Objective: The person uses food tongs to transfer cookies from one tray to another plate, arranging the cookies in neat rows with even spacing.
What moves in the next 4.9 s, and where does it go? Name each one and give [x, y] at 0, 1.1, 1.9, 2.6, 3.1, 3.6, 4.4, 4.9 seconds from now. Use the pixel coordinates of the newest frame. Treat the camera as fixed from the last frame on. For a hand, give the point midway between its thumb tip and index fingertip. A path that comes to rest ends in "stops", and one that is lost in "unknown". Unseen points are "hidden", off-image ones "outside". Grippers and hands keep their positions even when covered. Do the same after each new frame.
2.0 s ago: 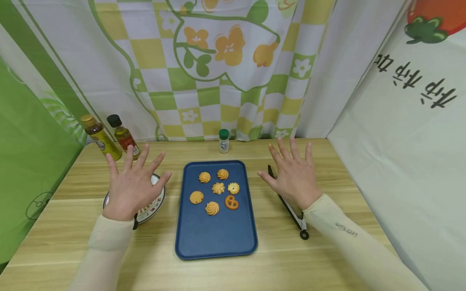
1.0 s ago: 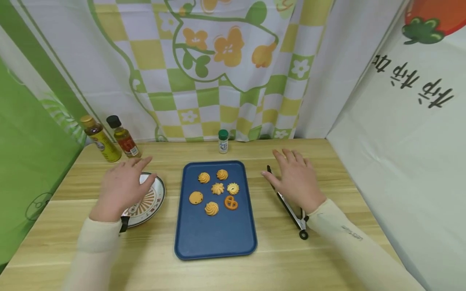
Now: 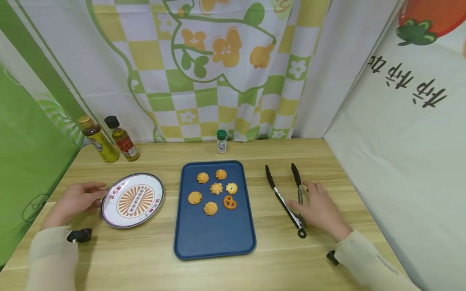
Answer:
black-tipped metal food tongs: [291, 200] [289, 199] [290, 191] [273, 187] [250, 182] [229, 186] [222, 189] [222, 189]
right hand: [296, 190] [294, 198] [295, 196] [280, 186] [259, 183] [241, 188] [232, 192] [231, 192]

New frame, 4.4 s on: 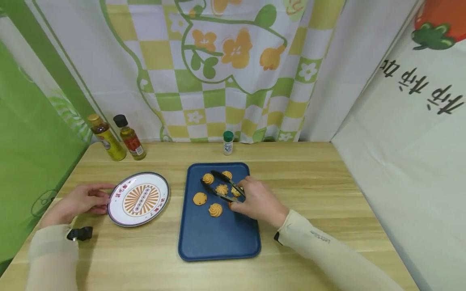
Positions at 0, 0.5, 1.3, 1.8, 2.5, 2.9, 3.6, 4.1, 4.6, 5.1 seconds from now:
black-tipped metal food tongs: [229, 192] [230, 191] [211, 188] [180, 191] [155, 195] [155, 195] [162, 194] [172, 194] [187, 192] [211, 191]
swirl cookie: [208, 179] [208, 178] [189, 175] [158, 181] [135, 186] stops
right hand: [238, 194] [237, 194] [219, 191] [191, 195] [166, 201] [168, 202] [173, 197] [184, 196] [198, 195] [221, 195]

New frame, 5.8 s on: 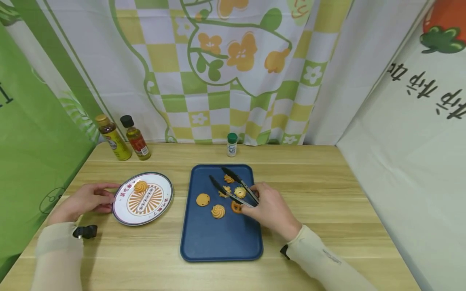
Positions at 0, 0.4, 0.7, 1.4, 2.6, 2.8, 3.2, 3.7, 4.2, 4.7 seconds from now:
black-tipped metal food tongs: [240, 192] [249, 191] [251, 190] [251, 191] [251, 190] [249, 190] [242, 189] [232, 187] [207, 185] [183, 189]
swirl cookie: [229, 178] [229, 178] [229, 178] [229, 178] [230, 176] [229, 176] [222, 175] [212, 174] [186, 172] [162, 178]
right hand: [249, 197] [258, 194] [260, 194] [261, 194] [260, 193] [258, 193] [252, 193] [242, 191] [217, 190] [193, 192]

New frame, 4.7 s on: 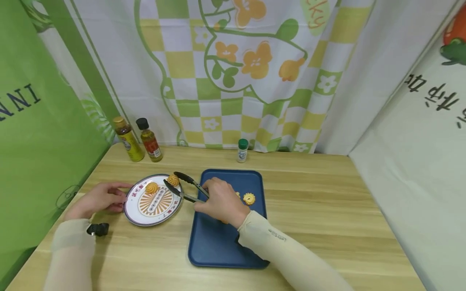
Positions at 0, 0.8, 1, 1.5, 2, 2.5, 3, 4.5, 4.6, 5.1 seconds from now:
black-tipped metal food tongs: [193, 192] [182, 195] [182, 195] [182, 195] [200, 196] [222, 199] [230, 211] [234, 216] [231, 214] [219, 208]
swirl cookie: [173, 180] [165, 186] stops
flat round cookie: [212, 204] [212, 204] [212, 204] [212, 204] [212, 204] [212, 204] [212, 204] [209, 202] [206, 200] [194, 195]
right hand: [203, 196] [192, 198] [192, 198] [194, 199] [210, 200] [232, 203] [241, 214] [245, 221] [243, 219] [231, 213]

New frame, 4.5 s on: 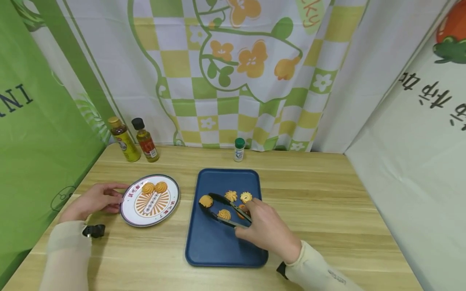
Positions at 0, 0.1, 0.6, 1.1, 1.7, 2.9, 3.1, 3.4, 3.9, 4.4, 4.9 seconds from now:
black-tipped metal food tongs: [231, 216] [228, 214] [216, 208] [188, 208] [162, 206] [157, 209] [158, 209] [162, 213] [185, 220] [217, 220] [243, 217]
flat round cookie: [206, 201] [203, 199] [191, 195] [163, 197] [140, 199] stops
right hand: [242, 220] [240, 218] [228, 213] [201, 214] [176, 214] [172, 218] [174, 218] [179, 221] [201, 226] [228, 226] [253, 223]

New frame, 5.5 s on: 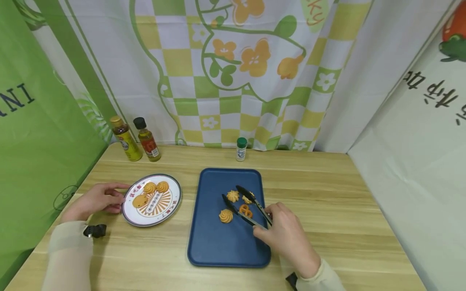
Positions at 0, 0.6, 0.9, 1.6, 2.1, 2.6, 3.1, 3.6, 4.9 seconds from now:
black-tipped metal food tongs: [253, 213] [252, 212] [251, 211] [247, 213] [245, 210] [228, 207] [195, 209] [171, 209] [177, 208]
flower-shaped cookie: [232, 196] [232, 195] [230, 193] [228, 196] [226, 193] [207, 190] [173, 195] [153, 198] [155, 199]
right hand: [263, 219] [262, 218] [261, 218] [259, 219] [256, 217] [237, 213] [205, 213] [183, 217] [190, 218]

